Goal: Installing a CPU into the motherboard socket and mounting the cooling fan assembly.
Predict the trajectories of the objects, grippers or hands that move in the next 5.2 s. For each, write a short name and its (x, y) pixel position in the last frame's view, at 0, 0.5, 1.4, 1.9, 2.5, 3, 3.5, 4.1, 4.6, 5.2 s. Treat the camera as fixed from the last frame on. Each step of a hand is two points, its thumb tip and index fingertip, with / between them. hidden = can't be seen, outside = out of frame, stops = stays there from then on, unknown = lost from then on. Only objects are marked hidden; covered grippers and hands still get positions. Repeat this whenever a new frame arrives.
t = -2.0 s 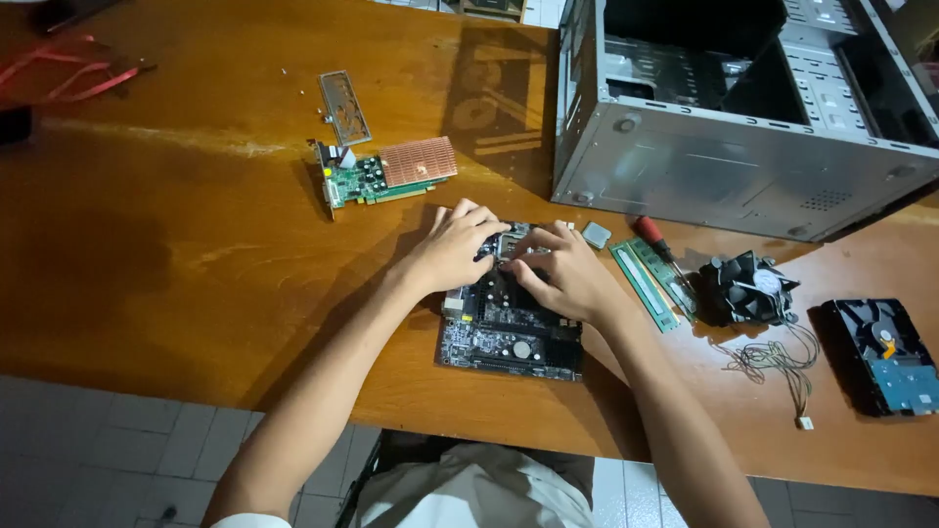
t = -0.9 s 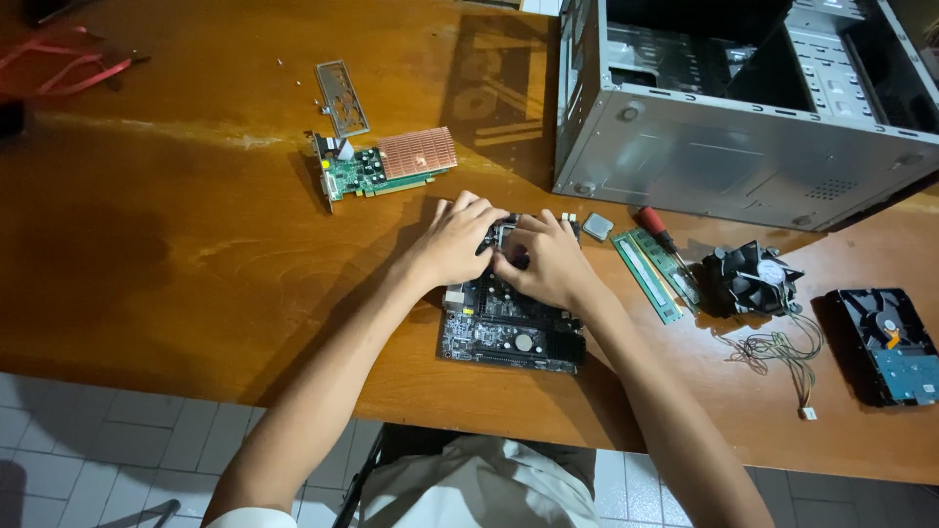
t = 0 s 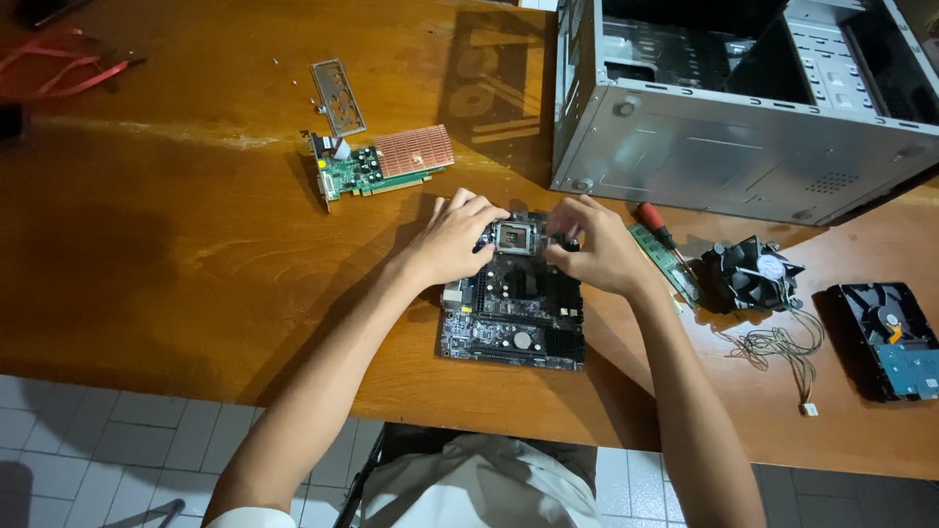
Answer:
left hand: (492, 246)/(505, 217) (490, 247)/(506, 223) (513, 256)/(531, 238) (514, 244)/(531, 215) (519, 237)/(520, 198) (560, 269)/(573, 257) (549, 304)/(574, 306) (441, 161)/(446, 115) (466, 229)/(455, 199) (478, 230)/(481, 200)
right hand: (543, 256)/(553, 237) (550, 258)/(551, 248) (595, 219)/(591, 209) (579, 231)/(571, 221) (591, 288)/(585, 270) (542, 398)/(532, 360) (481, 390)/(474, 350) (603, 284)/(589, 249) (600, 232)/(581, 209) (624, 242)/(600, 215)

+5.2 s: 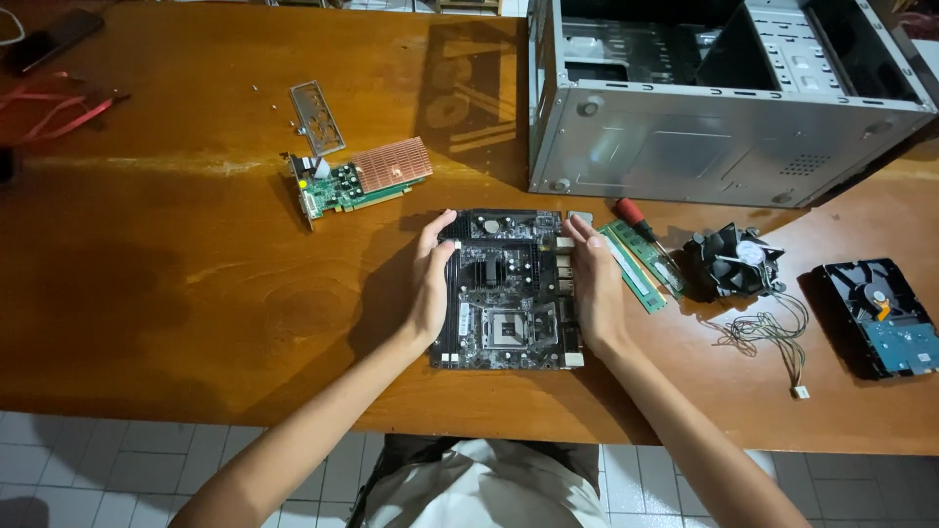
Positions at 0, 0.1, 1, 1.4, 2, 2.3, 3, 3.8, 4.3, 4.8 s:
square silver CPU: (581, 221) (581, 221) (581, 221) (578, 221) (580, 239) (548, 278) (518, 287) (529, 323) (511, 313) (510, 289)
left hand: (452, 238)/(456, 207) (452, 237)/(458, 209) (444, 243)/(450, 218) (442, 242)/(447, 218) (450, 247)/(450, 221) (523, 314)/(531, 283) (503, 295)/(500, 255) (513, 350)/(521, 295) (496, 333)/(499, 292) (500, 305)/(502, 270)
right hand: (596, 239)/(574, 213) (594, 239)/(571, 214) (583, 224)/(572, 200) (574, 231)/(565, 203) (574, 256)/(570, 218) (539, 298)/(549, 259) (533, 322)/(545, 274) (524, 349)/(539, 298) (519, 335)/(522, 291) (516, 319)/(519, 275)

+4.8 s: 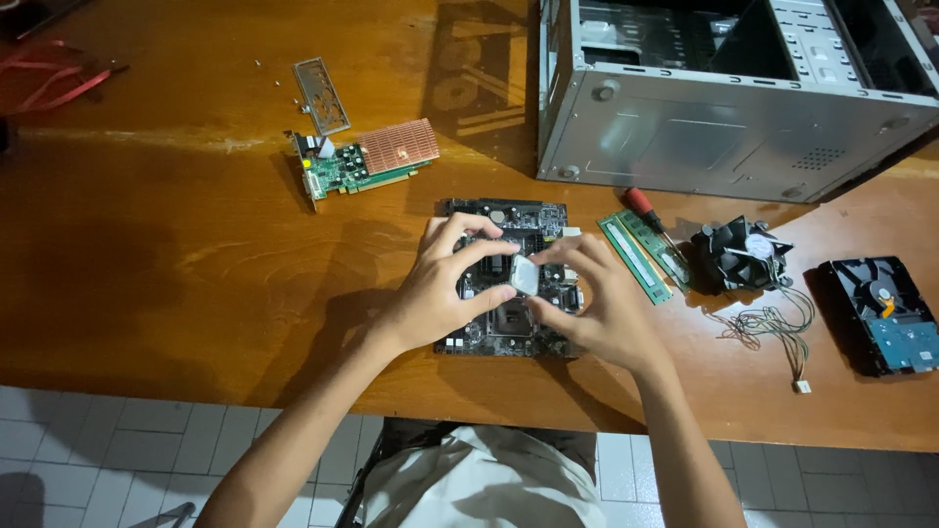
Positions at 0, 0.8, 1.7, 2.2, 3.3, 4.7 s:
square silver CPU: (524, 274) (686, 240) (537, 300) (515, 313) stops
left hand: (510, 291)/(513, 255) (378, 259)/(385, 237) (479, 327)/(490, 283) (501, 338)/(513, 279) (498, 330)/(513, 282) (498, 328)/(511, 285)
right hand: (525, 306)/(529, 261) (685, 262)/(668, 243) (539, 327)/(540, 281) (527, 341)/(525, 301) (527, 340)/(523, 303) (523, 337)/(531, 305)

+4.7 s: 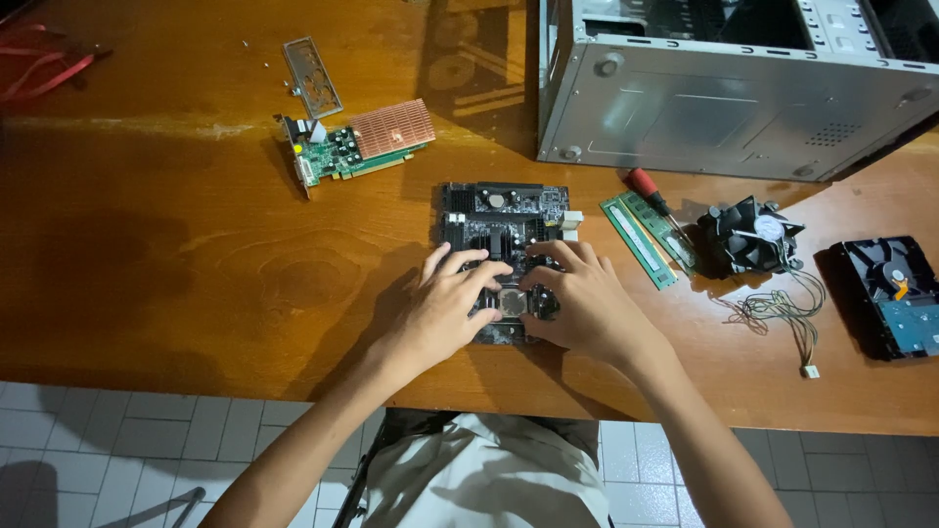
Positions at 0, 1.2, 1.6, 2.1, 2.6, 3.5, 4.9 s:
left hand: (497, 316)/(510, 271) (498, 315)/(513, 279) (504, 316)/(507, 303) (512, 314)/(513, 294) (510, 314)/(514, 297) (506, 312)/(513, 301) (463, 288)/(477, 269)
right hand: (523, 324)/(531, 291) (526, 320)/(525, 292) (549, 279)/(531, 265) (587, 255)/(563, 244) (577, 257)/(561, 248) (574, 261)/(561, 250) (503, 324)/(495, 295)

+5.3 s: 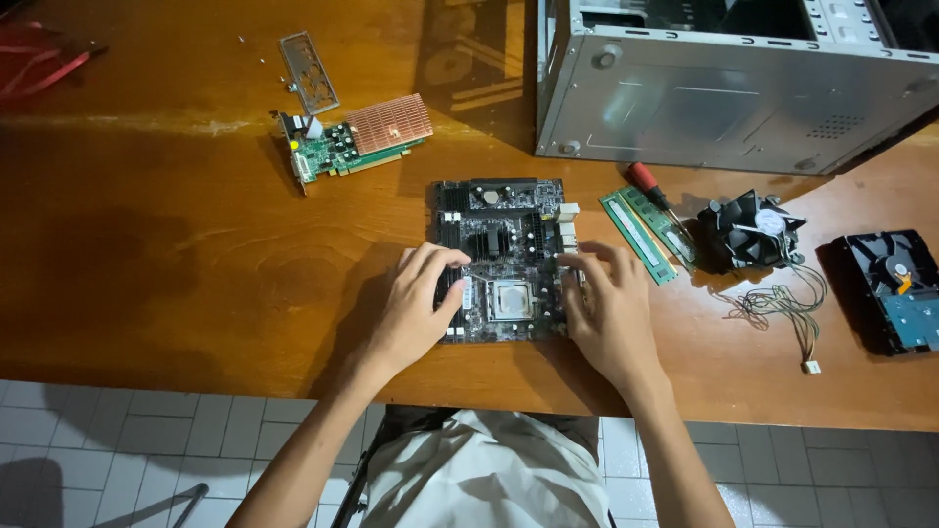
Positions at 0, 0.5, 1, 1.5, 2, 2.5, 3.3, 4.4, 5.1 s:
black motherboard: (503, 261) (505, 263) (508, 267) (514, 266) (520, 267) stops
left hand: (456, 281)/(468, 261) (426, 238)/(436, 205) (438, 257)/(441, 221) (429, 250)/(429, 204) (445, 273)/(460, 239) (489, 230)/(525, 211) (494, 230)/(526, 221) (506, 236)/(483, 256) (492, 250)/(484, 259)
right hand: (569, 281)/(560, 260) (565, 303)/(570, 249) (586, 238)/(595, 215) (590, 196)/(580, 183) (608, 239)/(600, 210) (580, 240)/(578, 210) (577, 238)/(573, 209) (578, 216)/(570, 211) (575, 218)/(571, 211)

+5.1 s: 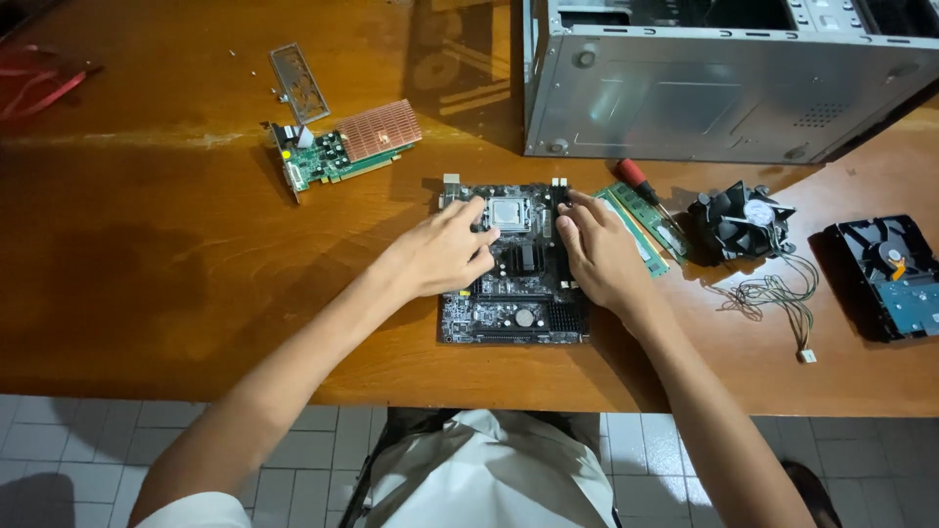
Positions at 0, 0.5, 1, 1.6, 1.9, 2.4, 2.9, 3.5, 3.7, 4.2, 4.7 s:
black motherboard: (514, 263) (514, 263) (514, 263) (514, 263) (514, 263) (509, 263) (511, 295) stops
black CPU cooling fan: (742, 221) (742, 221) (742, 221) (742, 221) (742, 221) (742, 221) (742, 221) (742, 221) (731, 222) (737, 189) (575, 167)
left hand: (481, 251)/(475, 260) (481, 241)/(484, 244) (492, 238)/(498, 196) (495, 241)/(497, 186) (491, 224)/(494, 181) (449, 243)/(440, 216) (444, 274)/(442, 242) (431, 260)/(440, 234) (436, 247)/(445, 227) (495, 186)/(511, 168) (537, 224)/(558, 142)
right hand: (561, 217)/(558, 209) (562, 218)/(556, 210) (565, 216)/(557, 211) (561, 228)/(560, 212) (567, 230)/(579, 205) (552, 241)/(574, 232) (563, 265)/(577, 260) (679, 252)/(684, 191) (712, 267)/(706, 183) (694, 246)/(719, 138) (529, 196)/(582, 98)

